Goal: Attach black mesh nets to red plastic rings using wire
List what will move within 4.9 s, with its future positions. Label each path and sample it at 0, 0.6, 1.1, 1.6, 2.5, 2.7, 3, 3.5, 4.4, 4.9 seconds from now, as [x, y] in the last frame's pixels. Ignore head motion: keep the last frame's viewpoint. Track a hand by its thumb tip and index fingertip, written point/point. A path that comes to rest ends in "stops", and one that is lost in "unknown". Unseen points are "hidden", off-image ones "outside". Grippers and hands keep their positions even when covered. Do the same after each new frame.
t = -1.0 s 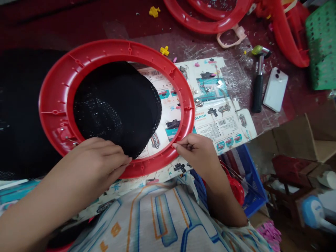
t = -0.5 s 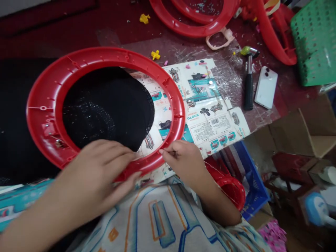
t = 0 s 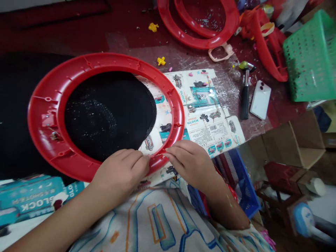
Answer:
red plastic ring: [107, 117] [101, 116] [100, 115] [100, 114] [98, 114] [97, 114] [97, 114] [97, 112] [95, 115] [92, 111]
short metal wire pieces: [169, 156] [168, 156] [170, 157] [171, 158] [169, 154] [179, 154] [176, 151] [172, 153] [172, 151] [171, 150]
left hand: [147, 163]/[147, 161] [145, 161]/[138, 163] [146, 163]/[147, 161] [148, 160]/[149, 162] [149, 156]/[139, 164] [147, 156]/[137, 165] [141, 158]/[134, 167] [139, 158]/[130, 168] [148, 156]/[143, 161] [138, 158]/[129, 167]
right hand: [167, 152]/[165, 153] [158, 150]/[161, 156] [162, 151]/[165, 155] [158, 154]/[160, 157] [159, 151]/[168, 158] [165, 149]/[166, 151] [163, 145]/[166, 151] [160, 148]/[164, 157] [165, 145]/[166, 148] [160, 144]/[161, 149]

